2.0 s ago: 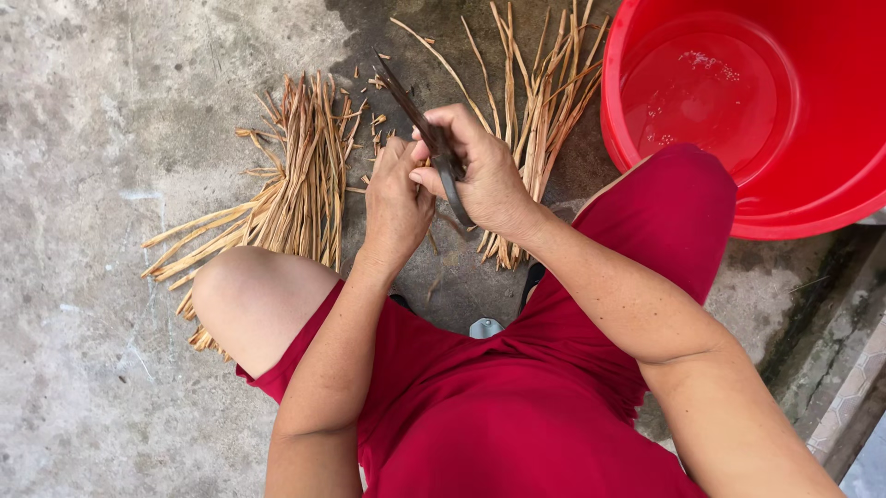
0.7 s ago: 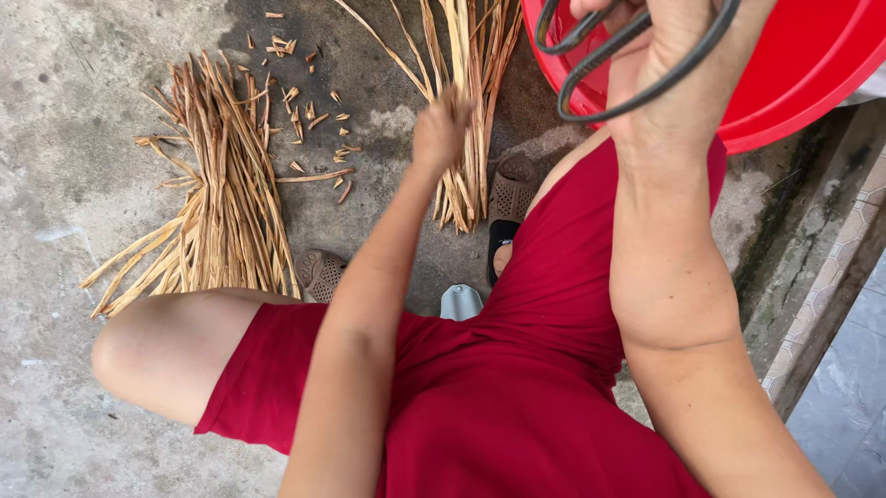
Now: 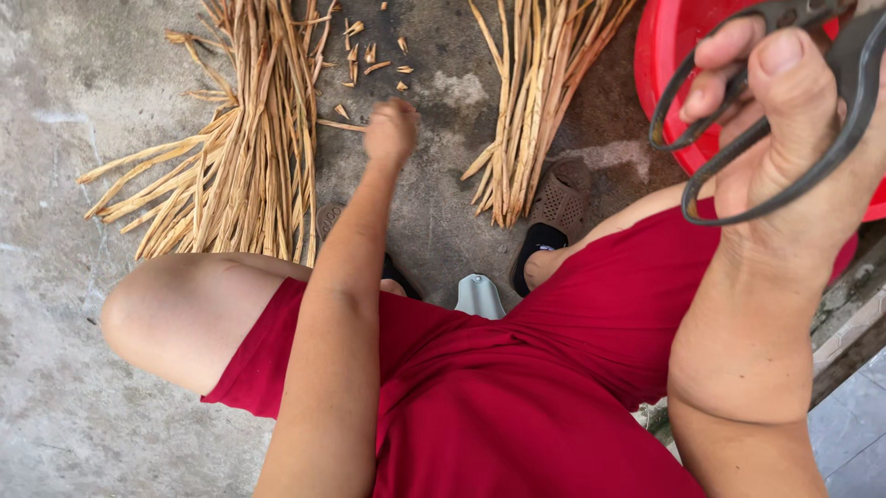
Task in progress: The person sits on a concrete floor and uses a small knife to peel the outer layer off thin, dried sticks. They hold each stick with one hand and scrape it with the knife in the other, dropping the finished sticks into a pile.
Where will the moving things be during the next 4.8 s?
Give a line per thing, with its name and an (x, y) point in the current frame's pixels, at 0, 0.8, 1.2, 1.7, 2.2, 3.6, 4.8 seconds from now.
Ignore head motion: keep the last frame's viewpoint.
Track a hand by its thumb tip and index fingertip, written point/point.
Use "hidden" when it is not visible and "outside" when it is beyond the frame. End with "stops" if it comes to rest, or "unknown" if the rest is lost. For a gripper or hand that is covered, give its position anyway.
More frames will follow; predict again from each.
large dark metal scissors: (803, 62) (707, 22) (704, 145) (663, 130) (511, 175) (590, 110) (438, 275)
small bunch of dried stalks: hidden hidden (336, 37) (555, 164) (474, 156) (375, 100) (298, 99)
left hand: (411, 97)/(410, 99) (311, 124)/(299, 126) (349, 59)/(356, 61) (526, 194)/(542, 185) (475, 172)/(495, 101) (379, 116)/(403, 78) (255, 10)/outside
right hand: (778, 59)/(772, 34) (620, 86)/(656, 45) (613, 176)/(645, 126) (565, 171)/(606, 125) (461, 243)/(471, 168) (511, 162)/(537, 115) (429, 302)/(416, 280)

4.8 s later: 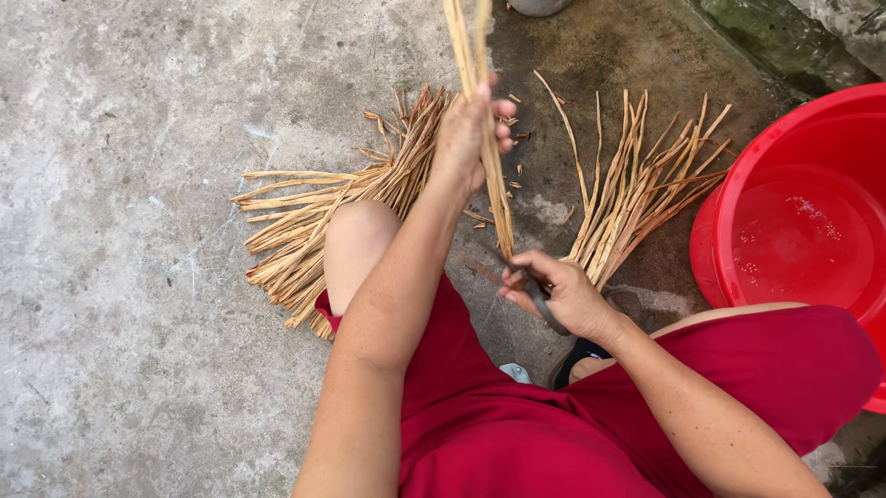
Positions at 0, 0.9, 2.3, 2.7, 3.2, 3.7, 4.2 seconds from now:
large dark metal scissors: (523, 277) (669, 182) (609, 189) (604, 190) (598, 194) (620, 181) (633, 182)
small bunch of dried stalks: (486, 131) (534, 166) (555, 202) (554, 204) (544, 205) (542, 207) (517, 190)
left hand: (486, 83)/(499, 78) (547, 151)/(550, 130) (584, 175)/(582, 155) (584, 175)/(581, 161) (572, 176)/(570, 164) (566, 178)/(571, 162) (545, 153)/(546, 145)
right hand: (508, 298)/(505, 275) (622, 202)/(652, 175) (567, 220)/(608, 176) (565, 219)/(595, 189) (560, 220)/(585, 197) (593, 199)/(589, 194) (637, 209)/(589, 178)

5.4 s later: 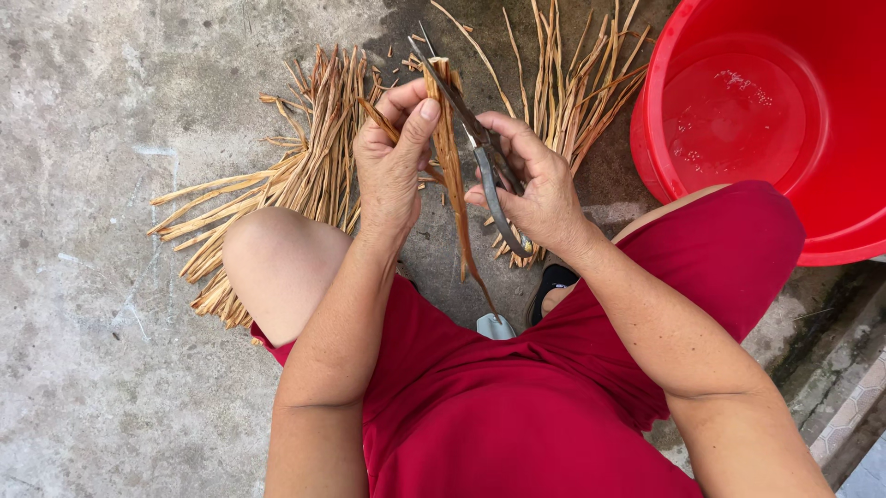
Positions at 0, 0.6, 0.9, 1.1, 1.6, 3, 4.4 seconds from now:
large dark metal scissors: (478, 140) (471, 136) (466, 135) (466, 138) (464, 135) (480, 100) (800, 91)
small bunch of dried stalks: (447, 159) (449, 161) (447, 162) (445, 162) (439, 164) (459, 130) (560, 160)
left hand: (429, 109)/(431, 99) (434, 112)/(431, 112) (431, 109)/(431, 107) (429, 108)/(429, 106) (428, 111)/(428, 111) (474, 139)/(485, 119) (579, 173)/(556, 149)
right hand: (461, 197)/(482, 120) (453, 202)/(479, 119) (456, 199)/(481, 123) (453, 195)/(476, 121) (455, 188)/(477, 117) (463, 143)/(493, 80) (763, 64)/(802, 42)

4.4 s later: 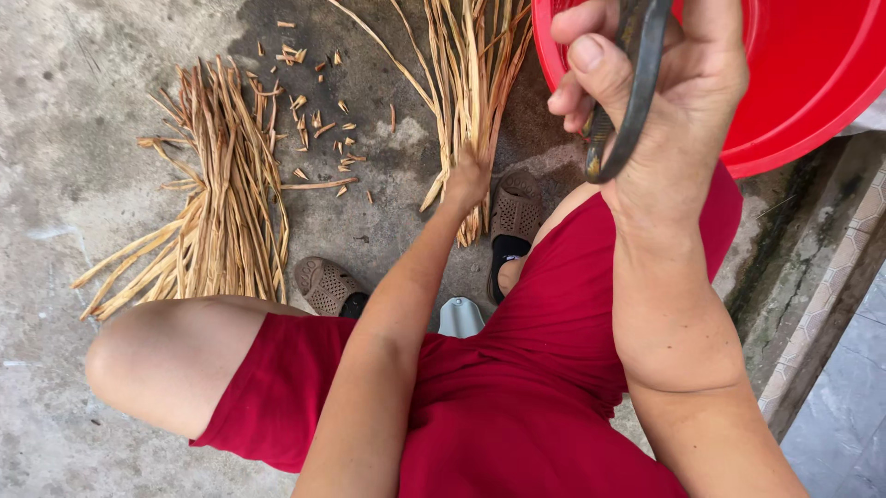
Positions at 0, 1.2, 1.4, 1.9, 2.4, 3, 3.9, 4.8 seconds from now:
large dark metal scissors: (640, 55) (476, 10) (464, 25) (454, 58) (381, 75) (366, 121) (409, 70) (355, 129)
small bunch of dried stalks: hidden (271, 193) (265, 197) (224, 157) (297, 155) (245, 135) (262, 135) (227, 148)
left hand: (493, 141)/(465, 119) (285, 193)/(274, 197) (277, 193)/(270, 201) (218, 141)/(233, 147) (301, 183)/(322, 159) (251, 163)/(267, 130) (259, 177)/(275, 148) (241, 179)/(265, 154)
right hand: (587, 33)/outside (440, 78)/(472, 19) (426, 86)/(457, 26) (412, 88)/(426, 21) (355, 138)/(367, 61) (361, 190)/(363, 98) (379, 130)/(395, 65) (336, 194)/(338, 120)

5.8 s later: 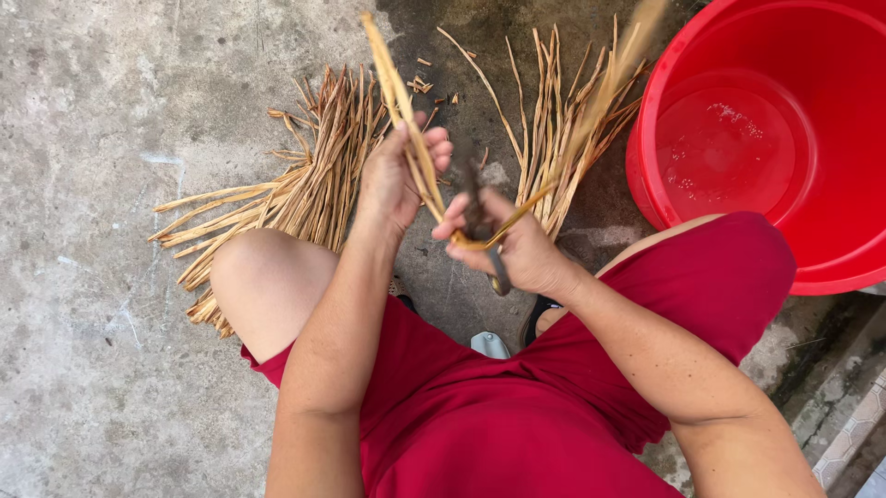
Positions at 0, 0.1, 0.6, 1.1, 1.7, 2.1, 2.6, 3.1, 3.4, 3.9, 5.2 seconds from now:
large dark metal scissors: (476, 214) (464, 251) (446, 284) (501, 171) (488, 158) (485, 155) (484, 157) (521, 145) (541, 127) (564, 114) (852, 155)
small bunch of dried stalks: (426, 180) (403, 151) (394, 183) (442, 194) (458, 201) (459, 201) (457, 202) (458, 202) (468, 201) (495, 179) (466, 124)
left hand: (399, 121)/(427, 115) (381, 109)/(404, 100) (353, 88)/(362, 72) (422, 134)/(431, 123) (451, 141)/(455, 130) (450, 141)/(455, 134) (449, 144)/(455, 139) (458, 149)/(467, 139) (479, 163)/(485, 139) (508, 183)/(507, 148) (205, 132)/(201, 121)
right hand: (453, 252)/(452, 218) (448, 273)/(440, 242) (474, 291)/(444, 269) (476, 217)/(498, 157) (462, 207)/(498, 147) (458, 209)/(485, 154) (456, 206)/(483, 158) (482, 174)/(503, 147) (501, 161)/(525, 125) (518, 137)/(550, 104) outside

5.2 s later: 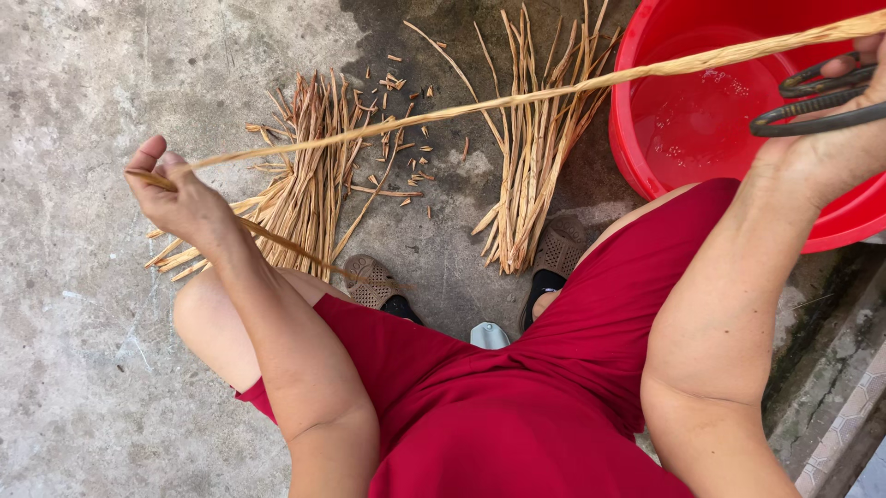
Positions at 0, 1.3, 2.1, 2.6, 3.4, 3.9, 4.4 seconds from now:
large dark metal scissors: (838, 100) (455, 164) (451, 163) (461, 133) (725, 131) (781, 134) (688, 104)
small bunch of dried stalks: (429, 115) (418, 176) (419, 173) (404, 172) (552, 140) (537, 182) hidden
left hand: (171, 153)/(166, 143) (410, 147)/(408, 138) (412, 147)/(408, 143) (392, 136)/(402, 131) (553, 111)/(568, 91) (535, 250)/(558, 240) (407, 199)/(407, 170)
right hand: outside/(872, 53) (434, 217)/(455, 148) (426, 215)/(451, 168) (437, 172)/(455, 147) (725, 73)/(705, 94) (772, 105)/(749, 122) (687, 96)/(682, 100)

